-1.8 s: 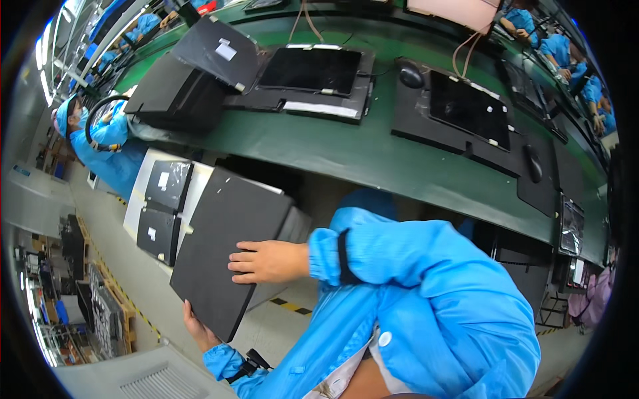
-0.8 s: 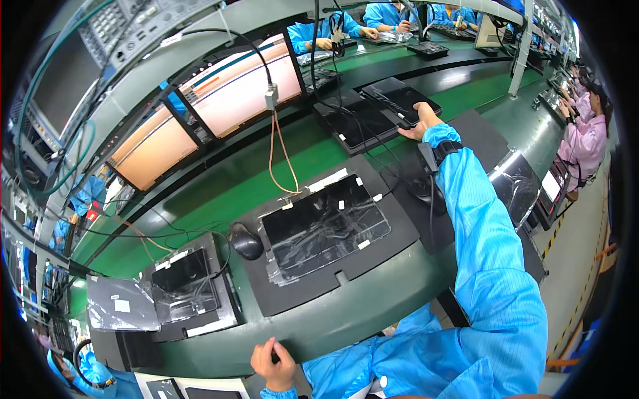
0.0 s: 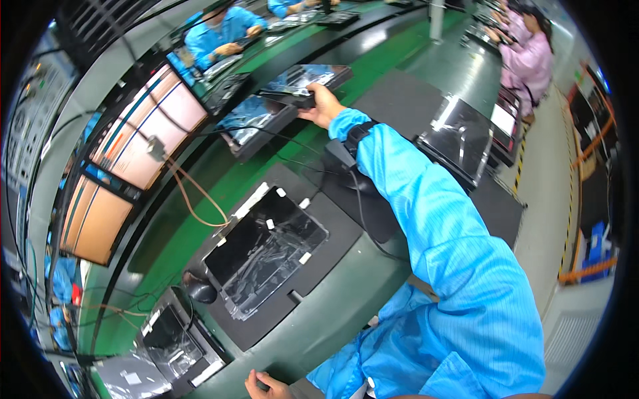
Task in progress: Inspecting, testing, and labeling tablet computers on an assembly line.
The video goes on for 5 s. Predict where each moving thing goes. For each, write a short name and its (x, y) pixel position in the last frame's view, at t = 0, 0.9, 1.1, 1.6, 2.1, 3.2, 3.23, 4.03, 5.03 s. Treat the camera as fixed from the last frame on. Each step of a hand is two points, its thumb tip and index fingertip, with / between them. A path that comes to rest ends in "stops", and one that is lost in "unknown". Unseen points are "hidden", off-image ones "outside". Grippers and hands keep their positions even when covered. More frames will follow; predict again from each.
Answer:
black foam tray: (280, 112) (417, 126) (415, 135) stops
film-wrapped tablet: (132, 377) (132, 377) (132, 377) (129, 374) outside outside stops
film-wrapped tablet: (250, 118) (394, 89) (397, 95) stops
film-wrapped tablet: (306, 80) (463, 126) (461, 134) stops
left hand: (258, 372)/(253, 369) (261, 364)/(257, 362) (257, 358)/(246, 354) (147, 378)/(146, 372) outside outside outside outside outside
right hand: (306, 84)/(300, 89) (425, 116)/(406, 125) (361, 178)/(357, 189) (314, 340)/(309, 334) (242, 344)/(231, 345) (313, 334)/(303, 329) (313, 332)/(303, 328) (227, 328)/(224, 326) outside

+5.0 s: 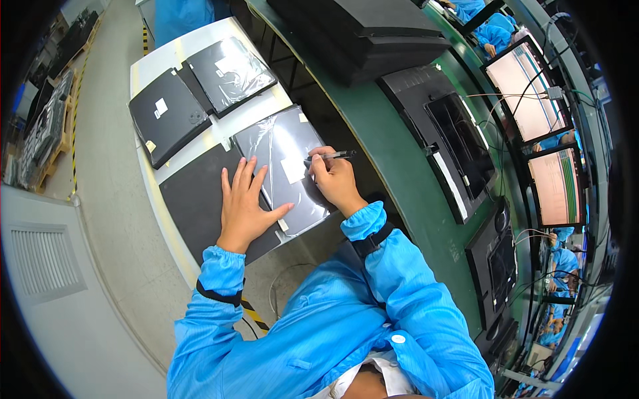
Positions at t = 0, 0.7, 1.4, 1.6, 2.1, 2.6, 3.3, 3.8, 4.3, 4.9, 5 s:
film-wrapped tablet: (502, 261) (502, 261) (502, 261) (499, 268) (441, 215) (267, 248) stops
film-wrapped tablet: (508, 348) (508, 348) (508, 348) (508, 348) (508, 348) (508, 348) (508, 348) (512, 346) (477, 285) (471, 235) (471, 235)
black pen: (332, 156) (458, 206) (473, 226) stops
black cable with white plug: hidden hidden (495, 295) (503, 296) (491, 301) (477, 306) (477, 306) (477, 306) (477, 306) (473, 290) (473, 286)
left hand: (288, 207)/(264, 169) (280, 194)/(273, 172) (467, 290)/(487, 265) (473, 291)/(497, 273) (400, 227)/(396, 202) (172, 174)/(170, 177) (449, 297)/(452, 295) (454, 298)/(455, 296) (471, 268)/(473, 265) (456, 221)/(463, 217) (456, 221)/(463, 217)
right hand: (316, 157)/(312, 156) (442, 220)/(443, 237) (492, 294)/(495, 290) (498, 297)/(500, 295) (500, 320)/(516, 307) (492, 317)/(509, 316) (494, 323)/(506, 323) (504, 347)/(507, 345) (469, 319)/(482, 312) (471, 302)/(478, 294) (472, 299)/(478, 290)

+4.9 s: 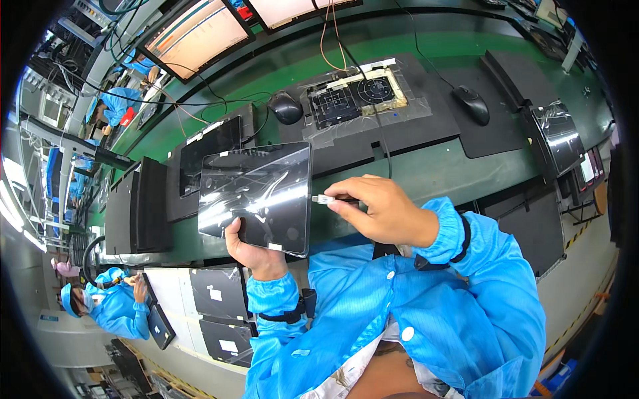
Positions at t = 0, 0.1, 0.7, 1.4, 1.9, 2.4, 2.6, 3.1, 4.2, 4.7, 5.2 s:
film-wrapped tablet: (256, 198) (254, 198) (258, 196) (311, 149) (367, 143) (393, 165) (396, 165) (392, 160) (369, 102) stops
black cable with white plug: (324, 199) (320, 197) (326, 199) (411, 153) (464, 147) (473, 140) (476, 137) (465, 124) (426, 88) stops
left hand: (233, 221)/(238, 205) (233, 221)/(239, 204) (238, 220)/(245, 199) (252, 204)/(283, 169) (303, 196)/(304, 188) (271, 171)/(325, 156) (276, 167)/(341, 147) (303, 141)/(331, 128) (356, 150)/(328, 121) (294, 165)/(284, 142) (244, 186)/(217, 163)
right hand: (336, 208)/(331, 194) (332, 206)/(326, 192) (331, 205)/(328, 194) (390, 148)/(365, 151) (440, 145)/(423, 138) (463, 143)/(443, 134) (462, 139)/(444, 134) (449, 126)/(436, 126) (417, 121)/(429, 99) (362, 119)/(361, 97) (257, 143)/(259, 135)

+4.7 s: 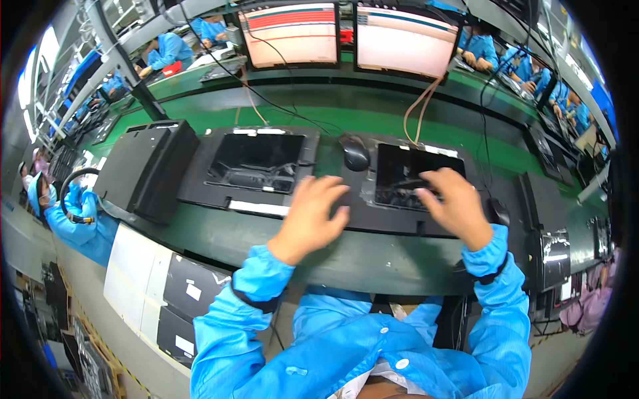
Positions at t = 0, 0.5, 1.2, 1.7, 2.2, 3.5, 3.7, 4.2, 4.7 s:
film-wrapped tablet: (256, 162) (251, 164) (160, 163) (166, 163) (171, 168) stops
film-wrapped tablet: (555, 257) (555, 257) (555, 257) (557, 252) (545, 216) (239, 213) (241, 214) (234, 210) (230, 214)
black cable with dark plug: (305, 165) (302, 165) hidden hidden hidden (312, 178) stops
left hand: (339, 210)/(338, 184) (273, 205)/(255, 170) (151, 156)/(144, 138) (154, 149)/(148, 128) (326, 184)/(363, 193) (237, 229)/(228, 214) (238, 229)/(229, 215) (229, 227)/(227, 216) (215, 229)/(225, 215)
right hand: (418, 196)/(424, 177) (304, 170)/(308, 164) (384, 203)/(389, 179) (534, 259)/(551, 251) (537, 254)/(541, 246) (338, 161)/(339, 141) (338, 162)/(340, 142) (335, 156)/(335, 134) (322, 178)/(317, 163)

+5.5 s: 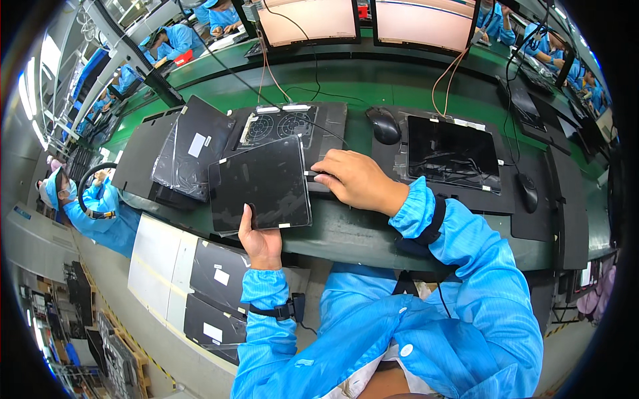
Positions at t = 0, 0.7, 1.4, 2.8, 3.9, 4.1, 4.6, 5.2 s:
black foam tray: (216, 303) (216, 303) (216, 303) (216, 303) (216, 303) (216, 303) (166, 286) hidden
film-wrapped tablet: (220, 275) (220, 275) (220, 275) (220, 275) (220, 275) (220, 275) (169, 260) (168, 253)
film-wrapped tablet: (214, 328) (214, 328) (214, 328) (214, 328) (214, 328) (214, 328) (163, 309) hidden
film-wrapped tablet: (260, 187) (262, 186) (279, 135) stops
black pen: (347, 182) (347, 182) (347, 182) (332, 214) (242, 293) (289, 289) (350, 226) (358, 180)
left hand: (243, 206)/(250, 191) (248, 204)/(255, 191) (273, 138)/(286, 141) (245, 342)/(220, 336) (238, 338)/(221, 338) (271, 318)/(241, 313) (190, 289)/(178, 277) (324, 237)/(326, 233)
right hand: (320, 182)/(318, 172) (322, 186)/(321, 178) (318, 165)/(314, 142) (322, 231)/(324, 228) (229, 305)/(225, 302) (270, 295)/(260, 288) (354, 244)/(367, 244) (495, 190)/(499, 190)

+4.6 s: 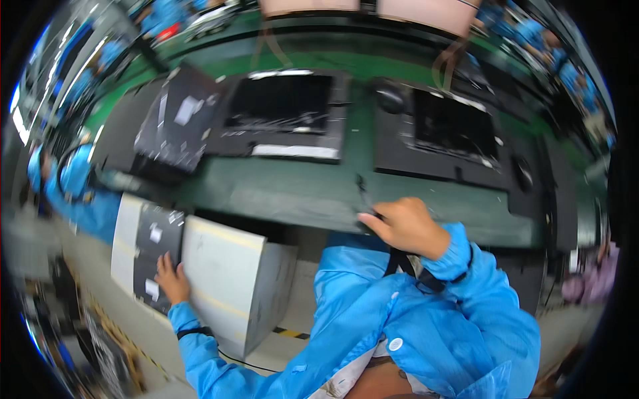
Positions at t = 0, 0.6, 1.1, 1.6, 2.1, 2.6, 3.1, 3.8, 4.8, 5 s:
black foam tray: hidden (534, 105) (487, 86) (484, 81) (529, 100) (583, 145) (586, 214) (586, 205) stops
film-wrapped tablet: (160, 231) (157, 223) (154, 216) stops
film-wrapped tablet: (455, 128) (455, 128) (455, 128) (455, 128) (455, 128) (455, 128) (455, 128) (455, 128) (468, 139) (474, 136)
film-wrapped tablet: hidden (502, 79) (448, 71) (439, 62) (484, 74) (560, 97) (579, 177) (570, 178) (570, 178) hidden
black pen: (365, 198) (377, 149) stops
black cable with white plug: (514, 153) (514, 153) (514, 153) (514, 153) (514, 153) (514, 153) (514, 153) (514, 153) (517, 152) (538, 144)
left hand: (181, 263)/(169, 250) (337, 208)/(340, 204) (358, 191)/(358, 190) (354, 187)/(353, 189) (359, 184)/(358, 186) (365, 181)/(363, 182) (363, 181)/(362, 181) (367, 187)/(366, 187) (470, 171)/(468, 134) (461, 157)/(476, 132)
right hand: (370, 217)/(382, 218) (510, 177)/(512, 179) (516, 103)/(525, 116) (521, 92)/(513, 97) (563, 119)/(554, 121) (595, 198)/(590, 191) (575, 270)/(567, 277) (554, 186)/(564, 180) (515, 154)/(516, 149) (531, 148)/(537, 140)

